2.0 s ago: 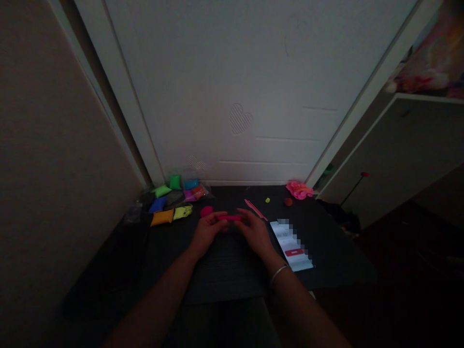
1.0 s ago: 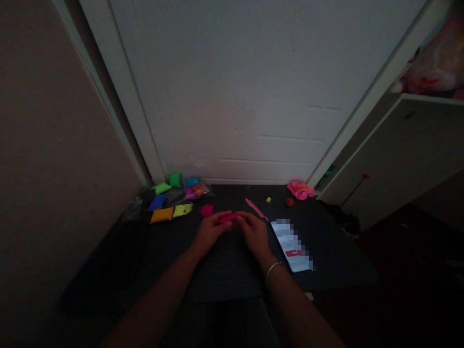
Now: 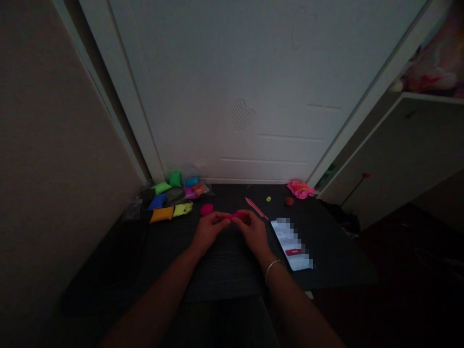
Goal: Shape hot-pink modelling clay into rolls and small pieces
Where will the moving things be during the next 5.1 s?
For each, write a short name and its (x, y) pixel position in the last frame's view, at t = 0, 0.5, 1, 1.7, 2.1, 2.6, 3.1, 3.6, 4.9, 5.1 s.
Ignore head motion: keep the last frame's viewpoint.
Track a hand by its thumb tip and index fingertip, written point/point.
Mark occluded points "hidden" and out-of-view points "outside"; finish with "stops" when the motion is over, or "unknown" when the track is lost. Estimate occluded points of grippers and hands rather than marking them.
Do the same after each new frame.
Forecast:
hot-pink clay roll: (232, 217) (229, 218) (228, 216) (227, 221) (226, 219) (230, 218) (231, 219) (232, 223) stops
right hand: (236, 218)/(237, 213) (236, 217)/(234, 216) (235, 218)/(232, 215) (229, 222)/(227, 226) (228, 225)/(227, 227) (231, 222)/(229, 220) (233, 219)/(230, 218) (235, 219)/(233, 212) stops

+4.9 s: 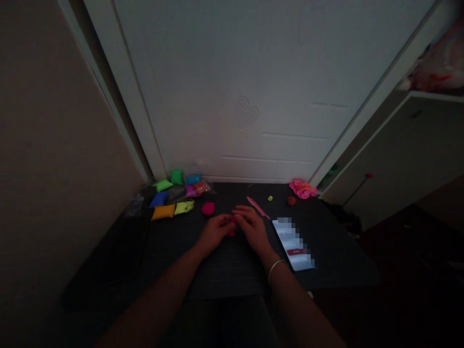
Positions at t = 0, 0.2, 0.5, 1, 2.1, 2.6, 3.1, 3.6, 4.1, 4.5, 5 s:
hot-pink clay roll: (233, 224) (233, 225) (233, 226) (234, 222) (233, 217) (235, 220) (242, 217) hidden hidden hidden hidden
left hand: (239, 225)/(238, 221) (238, 224)/(237, 220) (237, 223)/(239, 218) (234, 221)/(235, 217) (236, 223)/(236, 219) (236, 224)/(237, 223) (217, 207)/(222, 209) (208, 206)/(215, 206) (204, 206)/(214, 205) (198, 205)/(213, 204) (199, 206)/(213, 204)
right hand: (238, 216)/(233, 211) (237, 216)/(233, 210) (238, 215)/(233, 209) (236, 218)/(233, 213) (236, 218)/(233, 214) (238, 217)/(237, 207) (241, 220)/(236, 210) (220, 232)/(230, 213) (226, 260)/(216, 245) (221, 239)/(229, 221) (218, 243)/(229, 222)

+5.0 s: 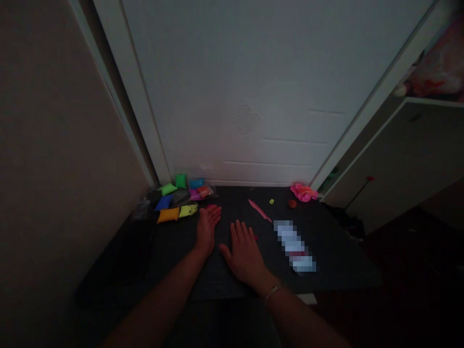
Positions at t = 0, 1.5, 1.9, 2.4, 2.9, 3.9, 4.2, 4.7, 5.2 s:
hot-pink clay roll: hidden hidden hidden (241, 233) (242, 233) (236, 235) (239, 236) (241, 235) (230, 238)
left hand: (202, 209)/(216, 207) (250, 242)/(248, 222) (251, 247)/(244, 226) (246, 241)/(241, 220) (242, 245)/(242, 224) (220, 227)/(222, 212) (210, 223)/(216, 212) (218, 230)/(221, 217) (222, 233)/(223, 218)
right hand: (222, 245)/(231, 225) (246, 243)/(244, 221) (243, 252)/(241, 231) (243, 243)/(243, 224) (244, 243)/(247, 224) (243, 235)/(253, 218) (227, 234)/(235, 216) (225, 235)/(234, 216) (237, 232)/(242, 215)

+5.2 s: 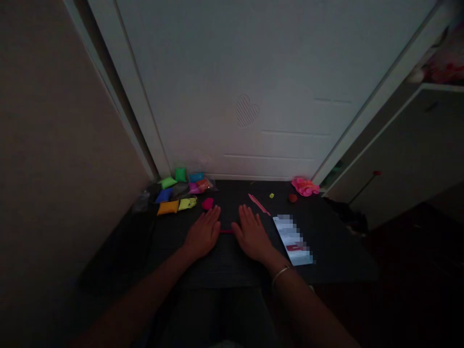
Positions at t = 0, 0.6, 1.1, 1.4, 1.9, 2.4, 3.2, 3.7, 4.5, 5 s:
hot-pink clay roll: (228, 231) (243, 239) (242, 237) (240, 236) (234, 233) (235, 236) (235, 239) (237, 233) (237, 236) (235, 232)
left hand: (220, 225)/(221, 211) (241, 250)/(242, 229) (235, 247)/(238, 227) (229, 244)/(236, 225) (217, 231)/(219, 213) (230, 251)/(234, 230) unknown
right hand: (234, 225)/(241, 209) (243, 249)/(247, 230) (245, 250)/(250, 228) (245, 244)/(251, 222) (249, 236)/(250, 217) (232, 250)/(233, 230) (230, 254)/(230, 232) (247, 240)/(248, 223) (245, 251)/(249, 230) (247, 249)/(250, 228)

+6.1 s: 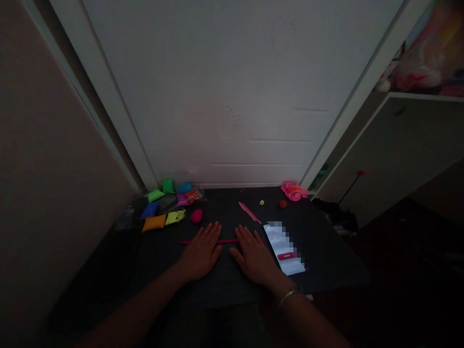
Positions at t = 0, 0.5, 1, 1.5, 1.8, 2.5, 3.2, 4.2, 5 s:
hot-pink clay roll: (225, 242) (223, 246) (224, 248) (222, 249) (219, 251) (219, 248) (219, 249) (224, 251) (225, 246)
smartphone with lit screen: (284, 248) (284, 248) (284, 248) (284, 248) (284, 248) (284, 248) (282, 248) (293, 241) (294, 242)
left hand: (221, 251)/(222, 231) (215, 257)/(217, 235) (195, 249)/(195, 229) (197, 252)/(200, 246) (195, 248)/(197, 243) (237, 268)/(239, 243) (196, 250)/(196, 230) (206, 257)/(210, 242) (215, 247)/(225, 236)
right hand: (232, 255)/(235, 234) (235, 263)/(239, 238) (254, 246)/(256, 227) (257, 252)/(252, 243) (248, 249)/(245, 249) (242, 264)/(243, 243) (271, 262)/(289, 239) (268, 255)/(272, 235) (234, 251)/(226, 231)

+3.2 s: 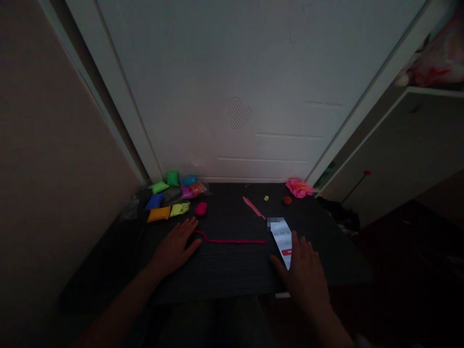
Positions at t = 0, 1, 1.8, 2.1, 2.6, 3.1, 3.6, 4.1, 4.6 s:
hot-pink clay roll: (223, 242) (228, 244) (229, 238) (224, 238) (229, 234) (229, 230) (230, 231) (239, 236) (227, 234)
smartphone with lit screen: (286, 243) (298, 236) stops
left hand: (200, 242)/(200, 222) (210, 248)/(214, 234) (219, 240)/(229, 229) (215, 244)/(220, 241) (226, 246)/(225, 228) (226, 233)/(229, 219) (224, 236)/(229, 221) (222, 243)/(232, 230) (220, 243)/(230, 229)
right hand: (274, 256)/(293, 234) (272, 249)/(276, 229) (238, 244)/(230, 224) (232, 238)/(227, 233) (235, 248)/(231, 230) (231, 242)/(231, 223) (236, 242)/(235, 222) (261, 234)/(257, 233) (237, 237)/(225, 223)

